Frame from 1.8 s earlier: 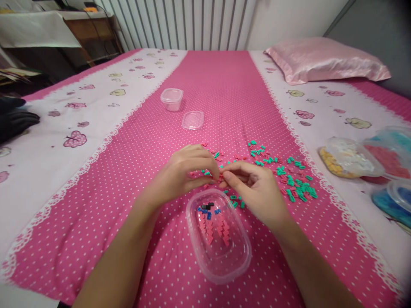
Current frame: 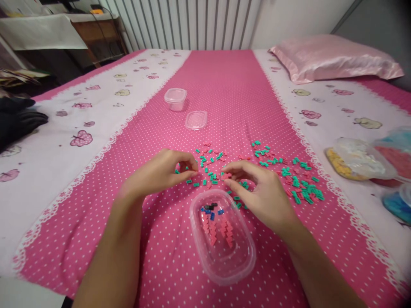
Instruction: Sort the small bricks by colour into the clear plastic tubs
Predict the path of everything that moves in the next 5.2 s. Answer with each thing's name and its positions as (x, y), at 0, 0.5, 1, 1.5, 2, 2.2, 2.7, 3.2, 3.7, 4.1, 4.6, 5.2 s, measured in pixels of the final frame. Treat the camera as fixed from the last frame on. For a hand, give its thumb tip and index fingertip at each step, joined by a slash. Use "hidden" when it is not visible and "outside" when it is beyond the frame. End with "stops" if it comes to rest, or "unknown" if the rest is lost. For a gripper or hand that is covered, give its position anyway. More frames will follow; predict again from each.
left hand: (197, 174)/(198, 177) (224, 185)/(223, 174) (222, 180)/(218, 177) (229, 186)/(219, 181) (229, 185)/(218, 180) (228, 186)/(221, 178) (219, 184)/(214, 172) (182, 179)/(186, 179) (213, 184)/(213, 184) (222, 191)/(215, 184) (223, 187)/(218, 182) (225, 182)/(216, 182)
right hand: (226, 179)/(223, 173) (225, 181)/(221, 176) (224, 180)/(222, 174) (226, 184)/(219, 181) (226, 183)/(223, 179) (225, 182)/(224, 177) (223, 186)/(221, 182) (228, 185)/(221, 179) (226, 181)/(221, 174) (225, 183)/(216, 178) (225, 184)/(215, 179) (227, 182)/(218, 177)

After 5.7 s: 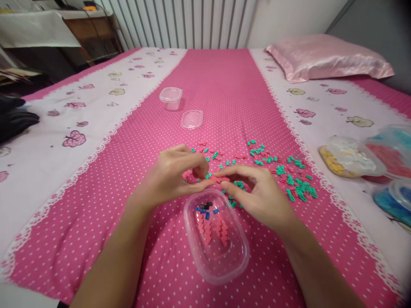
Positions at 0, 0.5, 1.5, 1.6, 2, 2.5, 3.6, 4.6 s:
pink brick chain: (218, 181) (212, 221) (215, 231) (219, 230) stops
left hand: (217, 181)/(205, 179) (189, 165)/(195, 164) (193, 160)/(196, 160) (193, 160)/(196, 161) (186, 161)/(190, 160) (183, 173)/(188, 173) (185, 175)/(191, 175) (184, 169)/(190, 171)
right hand: (220, 182)/(212, 178) (219, 215)/(214, 229) (217, 230)/(217, 247) (223, 228)/(219, 245) (241, 196)/(224, 211) (239, 169)/(229, 172) (234, 174)/(225, 176) (227, 173)/(225, 173)

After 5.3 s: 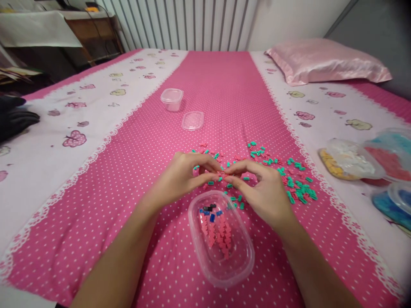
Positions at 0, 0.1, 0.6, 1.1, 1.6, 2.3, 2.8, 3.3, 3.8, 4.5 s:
pink brick chain: (223, 174) (222, 174) (221, 177) (219, 176) (213, 169) (211, 168) (219, 170) (220, 170) (217, 172) (222, 174)
left hand: (221, 177)/(224, 175) (219, 176)/(220, 176) (222, 180)/(221, 177) (218, 179)/(219, 177) (207, 170)/(213, 167) (203, 169)/(214, 168) (205, 173)/(216, 171) (218, 175)/(219, 172) (213, 174)/(216, 170) (225, 177)/(218, 177)
right hand: (224, 176)/(224, 174) (224, 177)/(223, 175) (222, 178)/(222, 173) (222, 178)/(225, 181) (228, 170)/(223, 164) (217, 179)/(214, 176) (223, 169)/(227, 166) (221, 171)/(224, 168) (218, 174)/(217, 168) (222, 171)/(221, 173)

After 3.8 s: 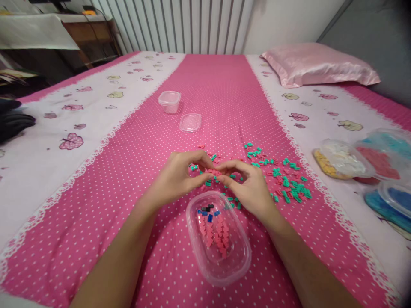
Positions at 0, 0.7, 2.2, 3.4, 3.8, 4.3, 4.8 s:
pink brick chain: (215, 173) (219, 175) (219, 171) (221, 172) (217, 171) (214, 174) (210, 227)
left hand: (210, 175)/(213, 171) (222, 178)/(216, 178) (215, 171)/(216, 170) (218, 176)/(217, 177) (209, 171)/(213, 170) (213, 177)/(210, 171) (207, 163)/(207, 168)
right hand: (215, 175)/(214, 169) (219, 172)/(218, 174) (219, 173)/(218, 167) (221, 175)/(215, 170) (220, 172)/(215, 167) (218, 179)/(218, 176) (216, 217)/(214, 227)

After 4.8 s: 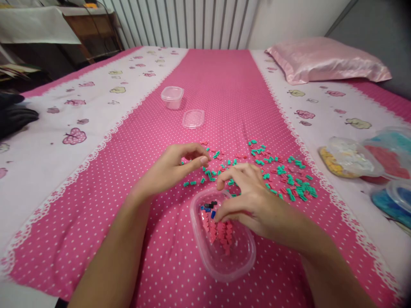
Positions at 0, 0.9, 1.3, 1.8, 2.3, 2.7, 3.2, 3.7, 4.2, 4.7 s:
pink brick chain: hidden hidden hidden hidden hidden (226, 170) (230, 163) (233, 159) (231, 164) (232, 165)
left hand: (211, 159)/(210, 164) (210, 160)/(210, 163) (210, 160)/(208, 163) (207, 168)/(211, 171) (223, 176)/(222, 173) (225, 174)/(224, 175) (231, 182)/(229, 176) (233, 174)/(232, 173) (229, 167)/(226, 167) (230, 164)/(227, 164)
right hand: (219, 213)/(218, 223) (219, 208)/(221, 216) (220, 209)/(216, 216) (252, 160)/(239, 152) (222, 178)/(224, 175) (226, 176)/(226, 175) (232, 165)/(230, 165) (235, 161)/(231, 158) (231, 166)/(228, 160) (227, 169)/(228, 164)

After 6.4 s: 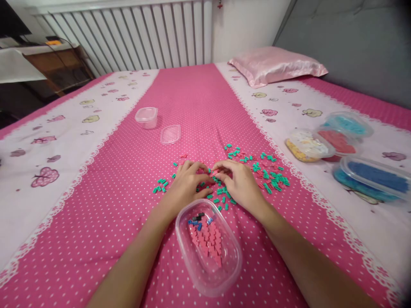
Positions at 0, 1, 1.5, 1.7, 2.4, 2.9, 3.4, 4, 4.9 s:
pink brick chain: (214, 173) (209, 175) (207, 178) (207, 178) (206, 178) (205, 178) (206, 178) (205, 178) (201, 170)
left hand: (214, 191)/(214, 184) (204, 178)/(207, 175) (203, 178)/(209, 175) (204, 178)/(208, 175) (209, 181)/(208, 175) (206, 180)/(204, 175) (205, 181)/(205, 177) (209, 182)/(206, 175) (201, 174)/(202, 167)
right hand: (217, 174)/(212, 173) (211, 178)/(208, 176) (208, 178)/(208, 181) (208, 178)/(209, 183) (206, 178)/(207, 183) (205, 179)/(203, 180) (207, 179)/(205, 181) (204, 181)/(201, 181) (247, 183)/(251, 184)

